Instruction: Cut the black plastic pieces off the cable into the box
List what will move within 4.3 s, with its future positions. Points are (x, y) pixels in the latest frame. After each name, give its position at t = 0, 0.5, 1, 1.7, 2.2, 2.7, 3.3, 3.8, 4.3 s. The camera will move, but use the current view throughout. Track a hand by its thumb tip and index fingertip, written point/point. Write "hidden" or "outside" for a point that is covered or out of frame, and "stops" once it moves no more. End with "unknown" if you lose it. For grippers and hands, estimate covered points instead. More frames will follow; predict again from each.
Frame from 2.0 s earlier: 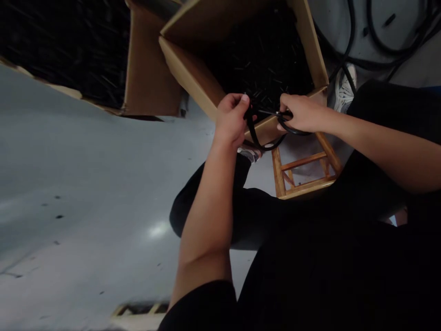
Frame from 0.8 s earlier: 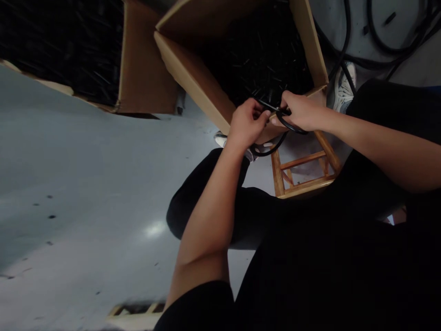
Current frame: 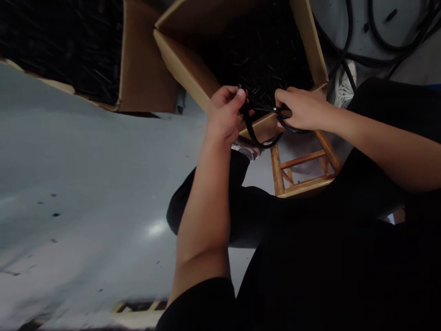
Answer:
long black cable: (262, 145) (267, 152) (265, 146) (266, 154) (263, 147) (263, 146) (263, 146) (263, 144) (268, 147)
black scissors: (277, 109) (276, 105) (277, 97) (276, 106) (276, 107) (277, 106) (277, 107) (276, 107) (276, 101)
left hand: (246, 86)/(241, 95) (267, 102)/(263, 108) (257, 90)/(253, 99) (260, 94)/(259, 107) (255, 102)/(254, 103) (257, 99)/(252, 95) (266, 102)/(252, 87) (246, 85)/(246, 94) (263, 96)/(258, 102)
right hand: (278, 125)/(277, 111) (273, 116)/(276, 105) (274, 111)/(277, 100) (270, 117)/(278, 108) (272, 117)/(276, 108) (275, 118)/(277, 107) (276, 118)/(276, 105) (277, 122)/(277, 109) (269, 114)/(275, 104)

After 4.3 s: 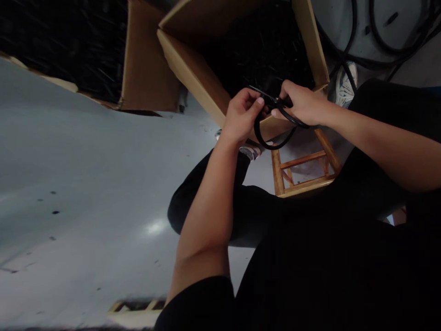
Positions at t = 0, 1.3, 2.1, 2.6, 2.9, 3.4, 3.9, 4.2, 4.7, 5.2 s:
long black cable: (269, 147) (269, 150) (265, 149) (268, 159) (262, 159) (263, 156) (253, 154) (265, 137) (272, 139) (286, 142)
black scissors: (277, 102) (280, 108) (279, 100) (279, 100) (276, 100) (277, 90) (272, 87) (271, 58) (267, 59) (252, 20)
left hand: (264, 97)/(259, 102) (270, 99)/(262, 106) (258, 86)/(262, 103) (259, 84)/(264, 103) (265, 85)/(265, 111) (256, 70)/(259, 98) (243, 68)/(251, 95) (230, 50)/(221, 64) (257, 64)/(245, 70) (147, 260)/(182, 217)
right hand: (270, 115)/(276, 104) (275, 118)/(277, 106) (275, 114)/(281, 102) (273, 112)/(283, 100) (263, 119)/(281, 101) (263, 113)/(279, 94) (257, 107)/(276, 89) (245, 78)/(269, 68) (236, 80)/(254, 64) (245, 59)/(264, 46)

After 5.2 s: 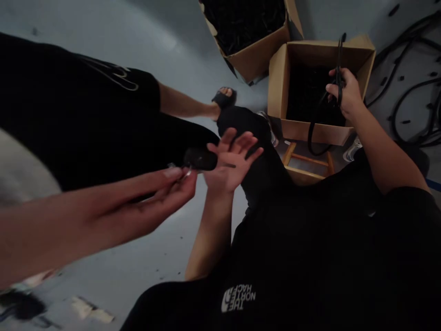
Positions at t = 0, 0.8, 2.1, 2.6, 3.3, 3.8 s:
long black cable: (312, 143) outside outside outside outside outside
black scissors: (340, 75) (356, 160) (432, 206) (372, 202) (373, 201) (371, 188)
black key fob with key ring: (198, 160) (288, 162) hidden hidden (361, 206) (359, 195)
left hand: (216, 132)/(242, 129) (293, 153)/(290, 164) (334, 194)/(329, 192) (351, 271)/(326, 235) (350, 195)/(347, 190) (359, 194)/(349, 187)
right hand: (325, 87)/(337, 88) (333, 168)/(343, 150) (408, 195)/(424, 195) (360, 203)/(366, 192) (361, 199)/(362, 184) (350, 197)/(366, 185)

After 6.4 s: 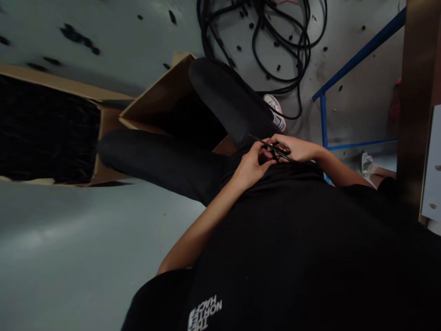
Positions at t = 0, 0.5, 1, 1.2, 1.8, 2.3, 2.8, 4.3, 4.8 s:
long black cable: (265, 37) (263, 35) outside outside outside stops
black scissors: (274, 149) (289, 141) (307, 107) (309, 99) outside outside outside outside outside
iced tea bottle with colorful label: hidden hidden hidden hidden hidden hidden hidden outside (360, 197)
left hand: (274, 161)/(271, 144) (279, 156)/(270, 144) (277, 157)/(273, 156) (289, 121)/(286, 117) outside outside outside (302, 167)/(293, 159) (326, 171)/(323, 156)
right hand: (276, 166)/(269, 149) (283, 153)/(284, 136) (294, 110)/(298, 98) (295, 109)/(298, 94) (340, 99)/(342, 69) (321, 121)/(320, 94) (322, 129)/(318, 109) outside unknown

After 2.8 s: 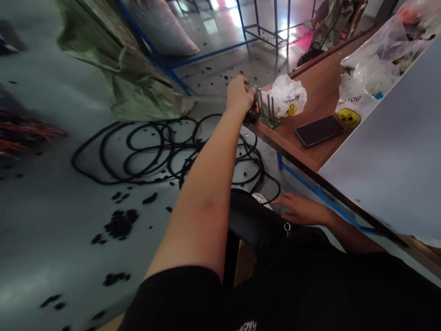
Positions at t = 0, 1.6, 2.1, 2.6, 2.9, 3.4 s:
iced tea bottle with colorful label: hidden outside (355, 267) (220, 275) outside outside
red bottle cap: hidden outside (406, 275) (205, 267) outside outside
left hand: (246, 86)/(244, 82) (301, 240)/(293, 232) (311, 240)/(305, 219) (251, 264)/(224, 240) outside/(173, 321) outside
right hand: (282, 216)/(270, 205) outside unknown

